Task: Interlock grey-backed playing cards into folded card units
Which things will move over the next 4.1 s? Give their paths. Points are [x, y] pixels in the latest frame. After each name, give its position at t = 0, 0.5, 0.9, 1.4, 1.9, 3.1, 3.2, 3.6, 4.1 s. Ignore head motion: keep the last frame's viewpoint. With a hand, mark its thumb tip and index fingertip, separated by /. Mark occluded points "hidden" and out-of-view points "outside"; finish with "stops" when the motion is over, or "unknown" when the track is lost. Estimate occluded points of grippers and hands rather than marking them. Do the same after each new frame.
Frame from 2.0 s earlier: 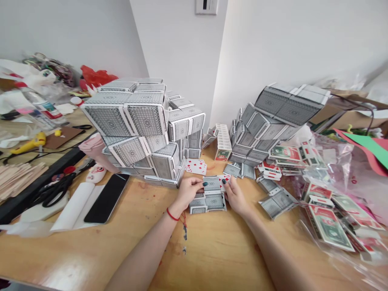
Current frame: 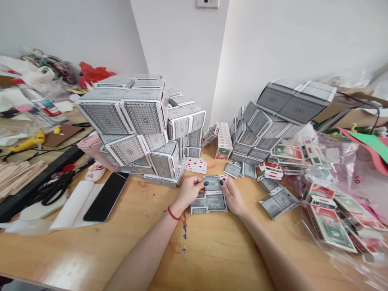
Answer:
interlocked grey-backed card unit: [210, 195] [210, 195] [211, 202] [210, 202] [209, 205] [224, 205] [227, 205] [225, 192] [220, 177]
left hand: [210, 183]/[206, 186] [210, 183]/[206, 185] [212, 186]/[209, 181] [212, 185]/[208, 185] [207, 180]/[207, 187] [211, 191]/[209, 185] [211, 189]/[206, 186] [210, 186]/[211, 176] [205, 180]/[206, 173]
right hand: [221, 183]/[221, 187] [224, 183]/[223, 185] [225, 182]/[224, 190] [220, 185]/[217, 188] [213, 185]/[219, 191] [207, 170]/[205, 163] [202, 170]/[203, 158] [205, 169]/[209, 157] [219, 182]/[222, 178]

